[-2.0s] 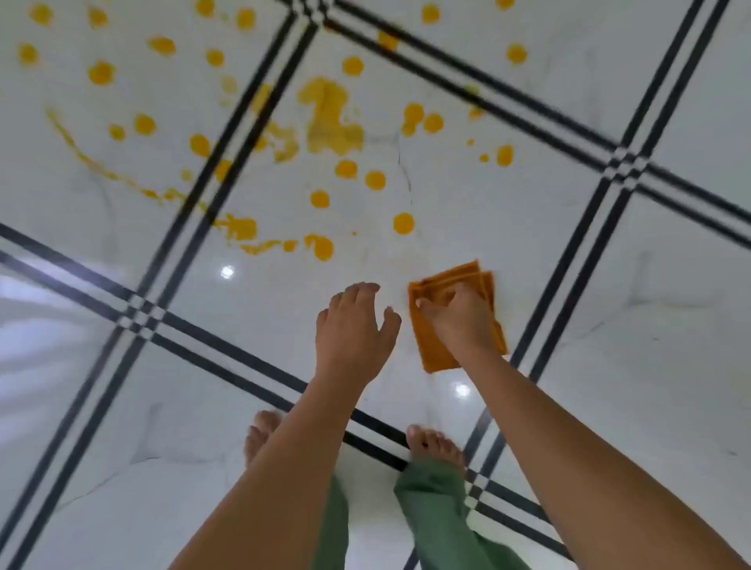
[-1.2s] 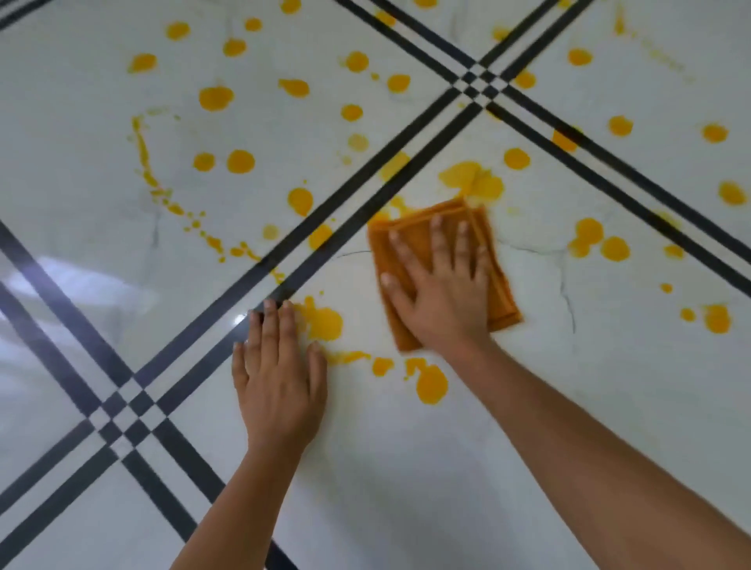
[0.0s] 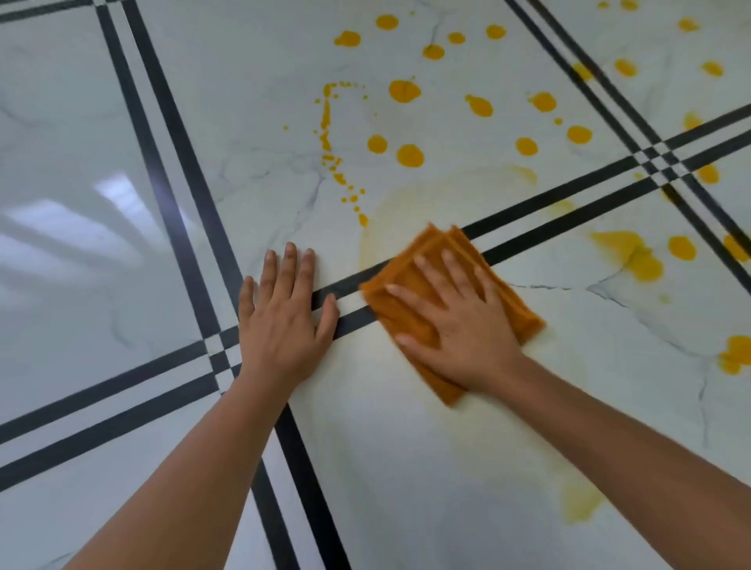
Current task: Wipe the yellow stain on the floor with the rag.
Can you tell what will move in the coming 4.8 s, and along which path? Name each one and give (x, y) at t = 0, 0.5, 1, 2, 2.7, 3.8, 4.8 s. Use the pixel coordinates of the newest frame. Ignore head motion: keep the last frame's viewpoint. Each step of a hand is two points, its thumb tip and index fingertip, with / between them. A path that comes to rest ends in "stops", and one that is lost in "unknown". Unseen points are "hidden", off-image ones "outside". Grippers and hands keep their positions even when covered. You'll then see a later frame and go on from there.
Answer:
folded orange rag: (452, 313) (454, 238) (428, 351) (641, 371) (691, 374) outside outside
left hand: (332, 294)/(306, 244) (310, 313)/(286, 260) (339, 337)/(315, 282) (484, 404)/(460, 334) (674, 375)/(637, 302) outside outside
right hand: (400, 329)/(394, 273) (397, 234)/(407, 193) (371, 363)/(373, 308) (579, 359)/(598, 310) outside outside outside

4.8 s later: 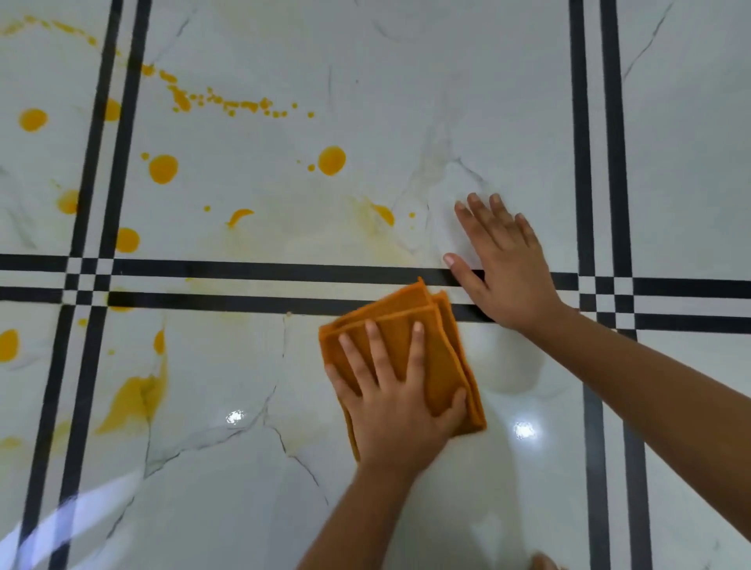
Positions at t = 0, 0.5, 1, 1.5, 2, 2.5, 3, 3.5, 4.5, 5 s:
folded orange rag: (401, 370) (339, 201) (399, 233) (435, 309) (398, 207) (284, 277) (126, 327) (182, 440) (200, 460) (190, 489)
left hand: (463, 390)/(413, 322) (389, 215)/(358, 153) (455, 256)/(427, 189) (476, 352)/(476, 275) (443, 231)/(426, 165) (327, 297)/(307, 229) (177, 327)/(123, 282) (244, 439)/(188, 382) (258, 448)/(191, 408) (239, 482)/(170, 434)
right hand: (449, 255)/(459, 202) (445, 212)/(455, 163) (508, 233)/(519, 190) (533, 273)/(545, 228) (527, 273)/(543, 226) (364, 268)/(366, 219) (242, 294)/(240, 239) (207, 354)/(204, 299) (251, 389)/(242, 326) (207, 430)/(219, 371)

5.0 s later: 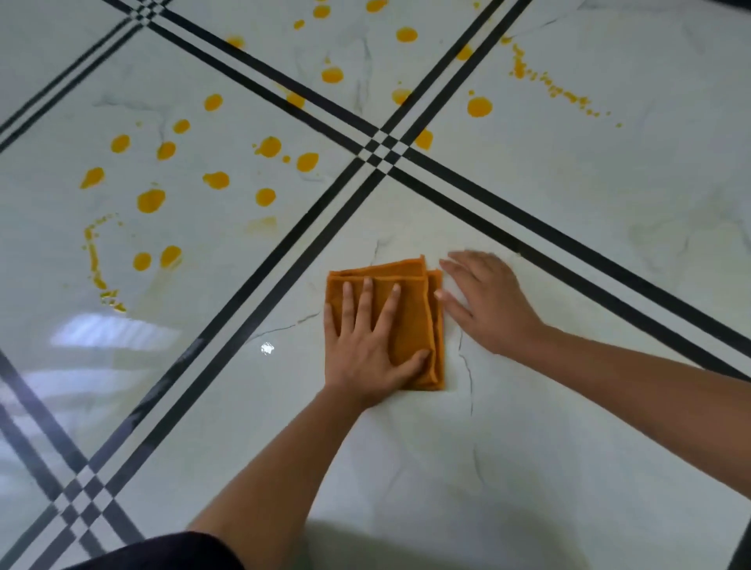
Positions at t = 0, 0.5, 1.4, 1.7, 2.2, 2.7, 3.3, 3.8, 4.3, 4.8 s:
folded orange rag: (384, 326) (387, 316) (395, 179) (444, 83) (513, 58) (562, 116) (568, 99) (470, 134) (423, 122) (437, 42)
left hand: (425, 344)/(391, 280) (360, 239)/(347, 212) (324, 127)/(319, 115) (351, 108)/(337, 93) (430, 68)/(411, 55) (486, 86)/(463, 67) (429, 127)/(403, 108) (375, 137)/(354, 117) (364, 129)/(342, 117) (383, 46)/(358, 28)
right hand: (436, 289)/(442, 263) (399, 274)/(408, 275) (342, 167)/(378, 133) (398, 78)/(424, 49) (471, 63)/(476, 41) (513, 114)/(520, 98) (521, 94)/(545, 68) (426, 135)/(439, 106) (384, 131)/(387, 95) (396, 46)/(404, 21)

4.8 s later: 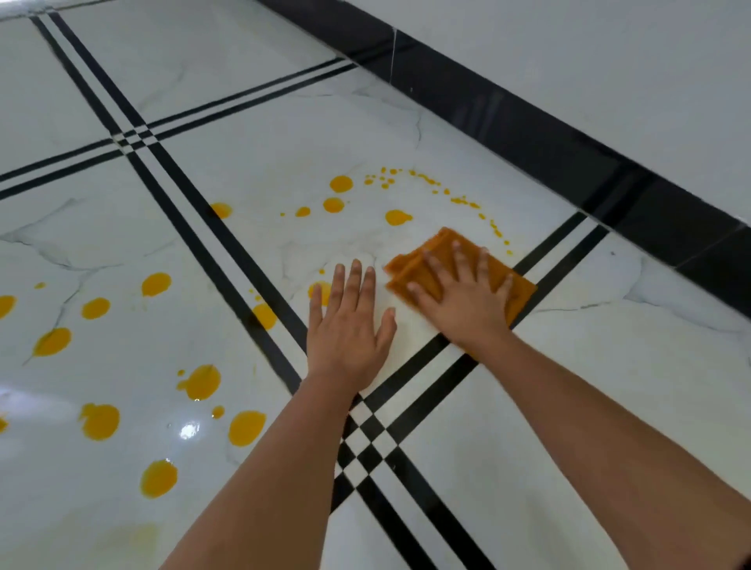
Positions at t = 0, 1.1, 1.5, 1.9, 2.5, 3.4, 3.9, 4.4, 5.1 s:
folded orange rag: (460, 289) (467, 262) (511, 290) (515, 314) (432, 450) (295, 338) (317, 331) (264, 320) (176, 459)
left hand: (392, 308)/(367, 259) (415, 286)/(385, 246) (406, 345)/(376, 295) (397, 385)/(369, 324) (348, 492)/(300, 408) (345, 309)/(292, 271) (368, 318)/(336, 268) (318, 301)/(282, 260) (238, 440)/(208, 370)
right hand: (410, 282)/(425, 248) (436, 273)/(427, 240) (478, 297)/(473, 261) (472, 309)/(480, 274) (392, 436)/(401, 374) (403, 330)/(409, 293) (401, 338)/(409, 302) (400, 339)/(407, 296) (300, 427)/(307, 360)

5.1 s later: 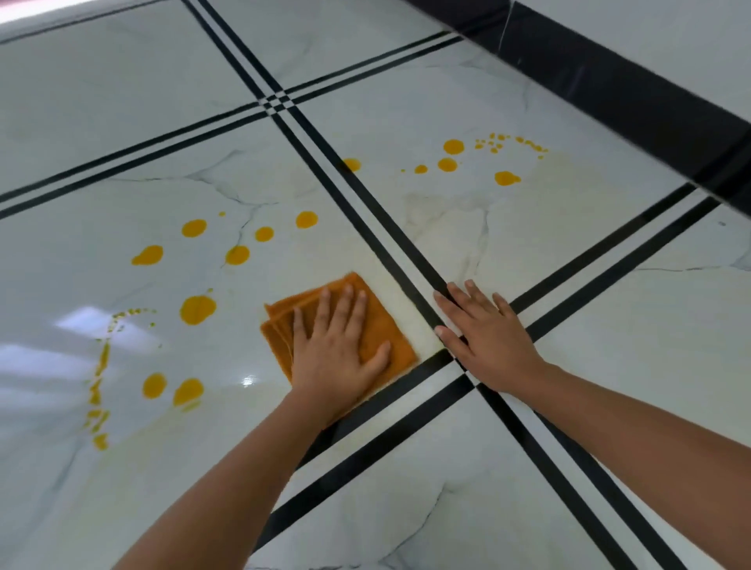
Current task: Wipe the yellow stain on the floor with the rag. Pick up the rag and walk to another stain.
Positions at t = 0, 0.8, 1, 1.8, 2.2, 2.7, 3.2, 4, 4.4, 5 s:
folded orange rag: (338, 346) (130, 345) (129, 397) (83, 434) (184, 416) (337, 371) (387, 329) (491, 421) (501, 423) hidden
left hand: (386, 337)/(359, 284) (176, 312)/(135, 287) (174, 385)/(156, 329) (133, 399)/(89, 365) (236, 382)/(186, 347) (387, 359)/(355, 303) (438, 319)/(402, 271) (544, 428)/(490, 357) (497, 439)/(431, 384) unknown
right hand: (443, 327)/(435, 286) (250, 353)/(263, 305) (215, 357)/(231, 309) (244, 409)/(265, 353) (323, 363)/(328, 320) (425, 306)/(428, 274) (518, 329)/(501, 294) (520, 383)/(528, 359) (530, 392)/(529, 380) unknown

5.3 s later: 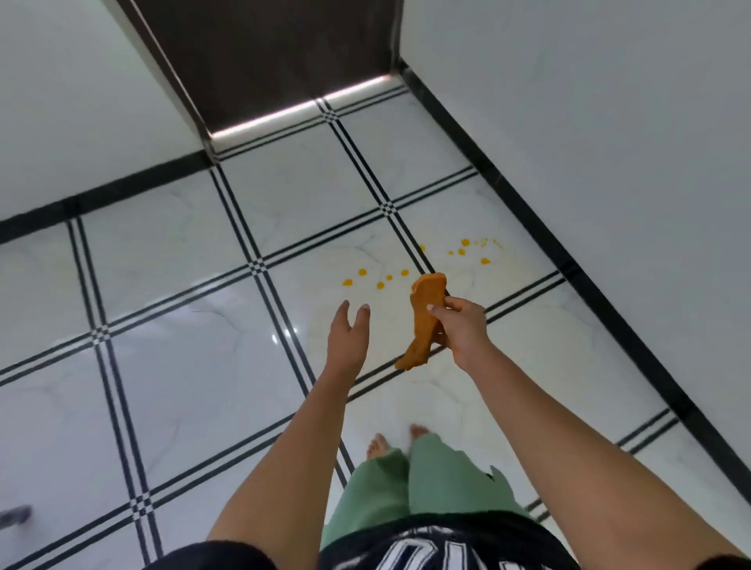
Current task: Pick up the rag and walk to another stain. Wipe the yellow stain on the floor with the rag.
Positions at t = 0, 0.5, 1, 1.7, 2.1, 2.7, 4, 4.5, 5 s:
folded orange rag: (425, 320) (321, 216) (322, 106) (427, 115) (485, 179) (472, 251) (463, 246) (451, 272) (433, 253)
left hand: (365, 304)/(347, 297) (276, 192)/(270, 197) (280, 75)/(286, 93) (431, 68)/(427, 87) (493, 163)/(487, 169) (483, 233)/(492, 236) (476, 222)/(490, 226) (459, 238)/(472, 245) (451, 244)/(462, 252)
right hand: (427, 309)/(430, 300) (323, 206)/(325, 201) (325, 96)/(333, 97) (432, 109)/(431, 119) (487, 178)/(488, 186) (481, 243)/(486, 260) (466, 236)/(476, 243) (460, 263)/(470, 273) (442, 246)/(450, 258)

